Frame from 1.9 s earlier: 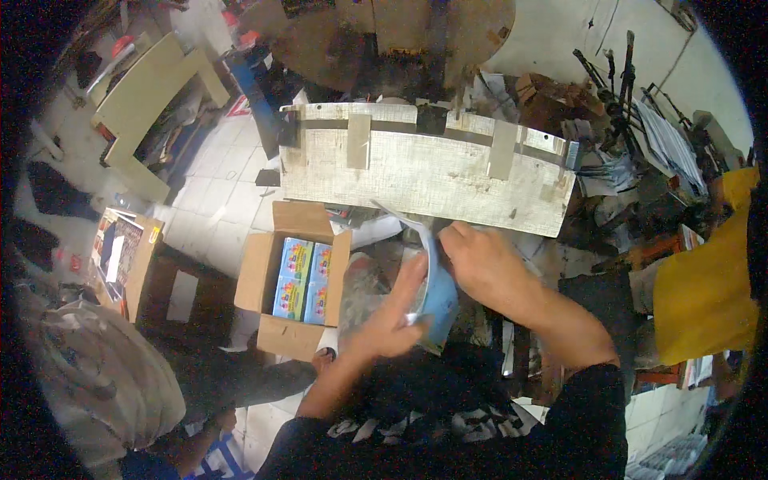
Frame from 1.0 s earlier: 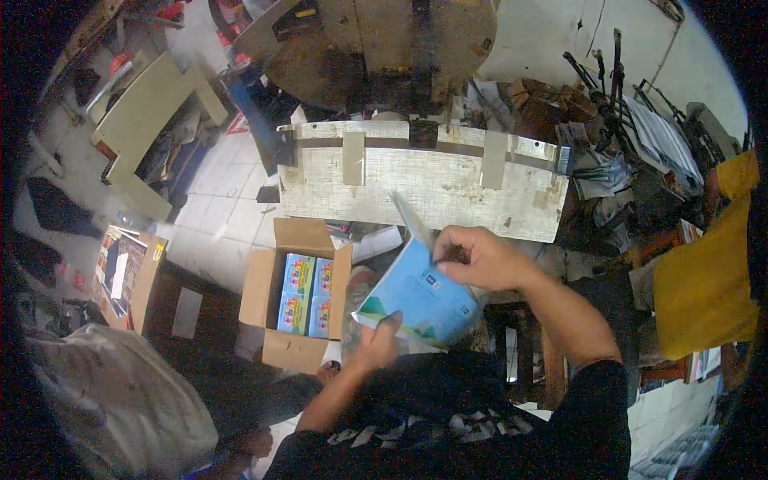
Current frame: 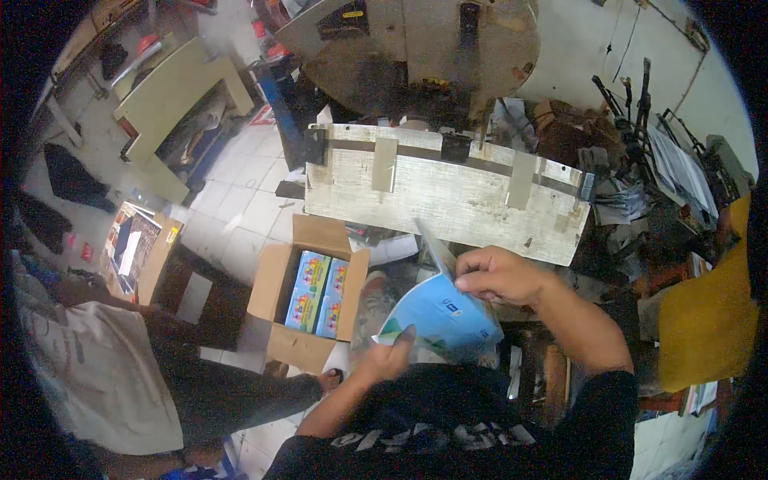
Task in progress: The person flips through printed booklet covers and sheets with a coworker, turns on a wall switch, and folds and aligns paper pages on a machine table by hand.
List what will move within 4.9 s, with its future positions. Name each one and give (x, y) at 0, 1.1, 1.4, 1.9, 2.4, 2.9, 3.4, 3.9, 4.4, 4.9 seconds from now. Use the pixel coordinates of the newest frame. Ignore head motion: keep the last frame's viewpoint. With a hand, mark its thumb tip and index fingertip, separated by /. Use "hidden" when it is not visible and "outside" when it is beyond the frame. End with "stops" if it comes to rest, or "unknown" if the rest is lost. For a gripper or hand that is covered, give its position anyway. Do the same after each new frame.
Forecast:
blue printed booklet with white pages: (440, 307) (427, 275) (428, 284) (458, 294) (469, 278) (407, 316) (409, 318) (425, 310) (419, 313) (385, 302)
left hand: (409, 327)/(414, 326) (433, 289)/(428, 263) (427, 283)/(424, 271) (444, 288)/(440, 281) (452, 305)/(447, 284) (420, 333)/(415, 292) (414, 324)/(413, 293) (432, 372)/(436, 328) (414, 331)/(417, 316) (317, 309)/(351, 282)
right hand: (459, 289)/(464, 292) (443, 281)/(442, 264) (441, 288)/(437, 266) (487, 298)/(485, 259) (522, 282)/(517, 239) (454, 300)/(452, 282) (452, 304)/(452, 297) (453, 305)/(462, 295) (459, 291)/(464, 288) (445, 328)/(440, 297)

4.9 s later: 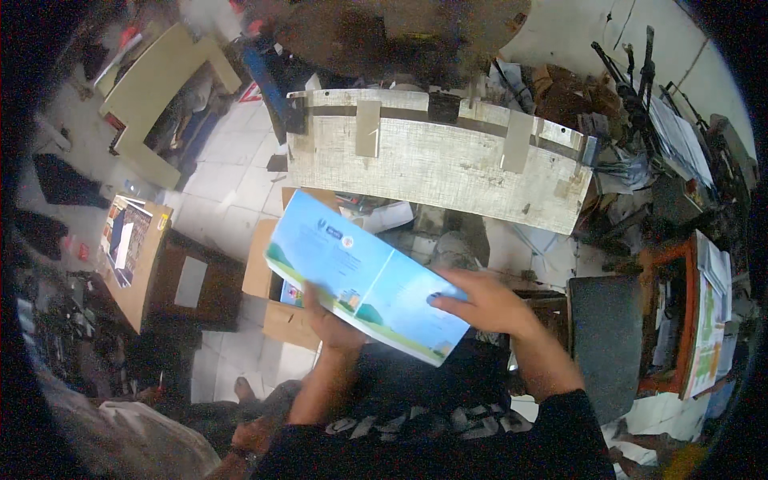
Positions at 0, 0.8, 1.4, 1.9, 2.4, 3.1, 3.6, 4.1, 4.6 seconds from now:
blue printed booklet with white pages: (372, 276) (437, 245) (444, 238) (369, 211) (330, 271) (356, 293) (351, 271) (372, 270) (393, 280)
left hand: (301, 286)/(336, 256) (427, 311)/(390, 283) (406, 340)/(368, 304) (364, 316)/(369, 300) (354, 336)/(347, 310) (344, 317)/(349, 298) (362, 322)/(357, 294) (381, 328)/(378, 305) (399, 341)/(400, 328)
right hand: (437, 303)/(431, 268) (426, 273)/(416, 261) (441, 273)/(432, 260) (404, 281)/(405, 254) (371, 316)/(346, 295) (370, 290)/(364, 265) (376, 293)/(379, 280) (395, 292)/(398, 299) (430, 318)/(433, 305)

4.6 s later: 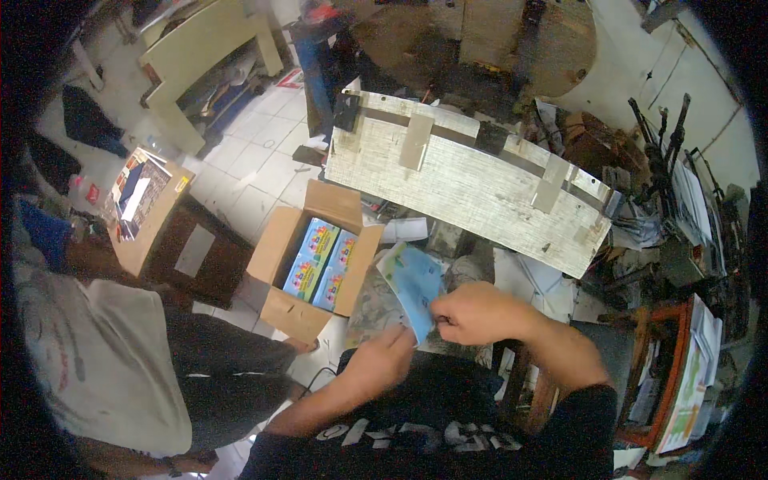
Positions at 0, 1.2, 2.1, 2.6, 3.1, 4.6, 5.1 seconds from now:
blue printed booklet with white pages: (413, 290) (406, 291) (402, 292) (406, 303) (396, 327) (467, 309) (455, 305)
left hand: (406, 349)/(410, 338) (399, 318)/(398, 305) (390, 315)/(391, 295) (355, 302)/(357, 278) (395, 314)/(393, 292) (363, 51)/(372, 58) (354, 56)/(359, 61)
right hand: (442, 332)/(446, 321) (430, 302)/(431, 284) (415, 319)/(412, 286) (430, 307)/(435, 262) (406, 334)/(414, 291) (528, 319)/(539, 318) (523, 317)/(535, 320)

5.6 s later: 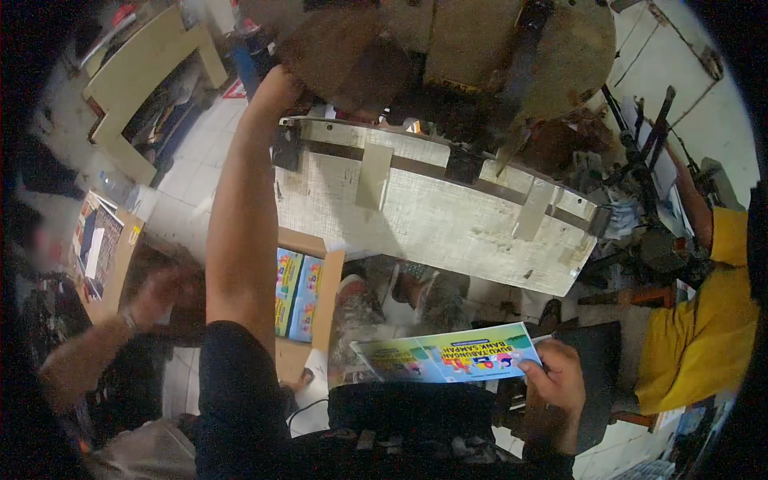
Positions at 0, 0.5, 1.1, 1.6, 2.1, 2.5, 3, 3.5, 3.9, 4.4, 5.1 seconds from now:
blue printed booklet with white pages: (446, 355) (455, 349) (545, 259) (516, 379) (557, 211) (536, 202) (539, 205) (530, 205) (515, 199) stops
left hand: (309, 67)/(314, 70) (309, 64)/(313, 55) (417, 269)/(426, 247) (511, 366)/(533, 353) (468, 225)/(453, 199) (465, 176)/(455, 173) (473, 190)/(459, 158) (464, 189)/(447, 154) (434, 174)/(425, 145) (444, 166)/(434, 137) (443, 167)/(436, 137)
right hand: (521, 366)/(526, 360) (527, 359)/(528, 355) (627, 289)/(619, 286) (538, 388)/(550, 345) (605, 249)/(605, 238) (593, 228)/(602, 215) (584, 227)/(611, 209) (583, 226)/(618, 207) (588, 225)/(616, 203) (584, 212)/(594, 192) (584, 211)/(596, 190)

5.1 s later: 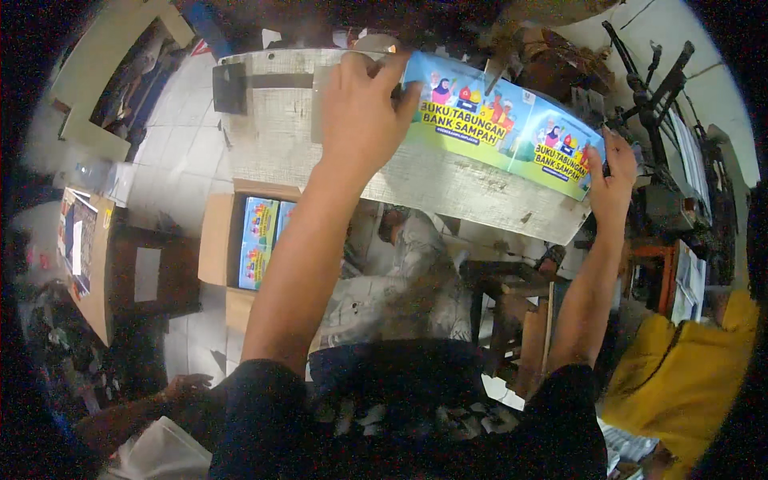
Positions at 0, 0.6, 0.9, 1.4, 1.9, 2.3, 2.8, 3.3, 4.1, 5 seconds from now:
blue printed booklet with white pages: (514, 127) (517, 124) (473, 111) (482, 110) (464, 107) (417, 98) (402, 102) (405, 102) (364, 91) (356, 91)
left hand: (415, 88)/(404, 53) (415, 82)/(399, 54) (361, 68)/(352, 46) (369, 79)/(359, 50) (362, 84)/(355, 46) (325, 70)/(298, 39) (311, 80)/(286, 44) (329, 84)/(309, 42) (289, 79)/(263, 43) (273, 83)/(251, 43)
right hand: (591, 150)/(605, 129) (588, 152)/(611, 131) (560, 141)/(582, 115) (566, 136)/(596, 120) (561, 130)/(584, 112) (527, 123)/(551, 98) (507, 119)/(534, 82) (511, 122)/(540, 92) (476, 113)/(508, 82) (462, 109)/(493, 77)

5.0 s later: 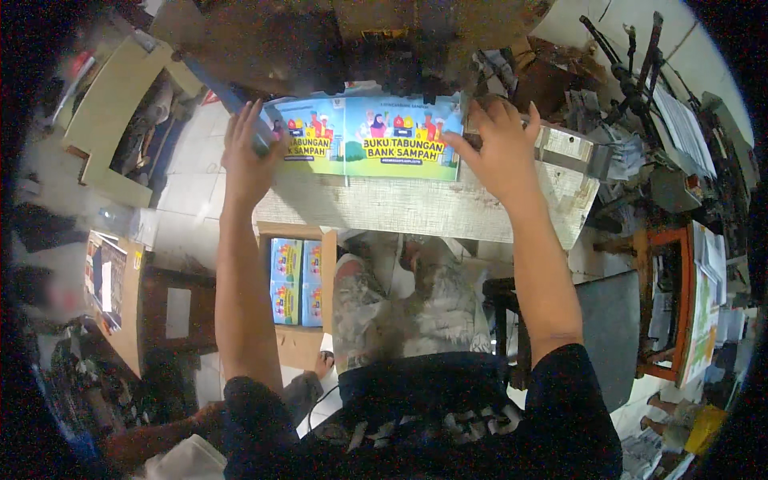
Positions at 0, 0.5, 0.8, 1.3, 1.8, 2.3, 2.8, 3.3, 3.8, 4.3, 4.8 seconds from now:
blue printed booklet with white pages: (354, 137) (365, 252) (336, 317) (282, 359) (282, 375) (284, 382) (272, 396) (273, 390) (289, 378) (297, 366) (294, 365)
left hand: (283, 136)/(259, 102) (289, 275)/(263, 235) (267, 360)/(253, 340) (242, 390)/(228, 387) (254, 401)/(232, 394) (241, 449)/(228, 442) (343, 425)/(276, 396) (336, 420)/(281, 393) (336, 406)/(278, 385) (351, 399)/(303, 375) (353, 389)/(300, 368)
right hand: (447, 139)/(472, 103) (437, 266)/(442, 224) (426, 302)/(428, 285) (375, 339)/(378, 339) (389, 370)/(398, 369) (384, 369)/(391, 377) (376, 392)/(365, 405) (377, 383)/(366, 398) (388, 366)/(386, 369) (382, 362)/(379, 358) (350, 370)/(337, 360)

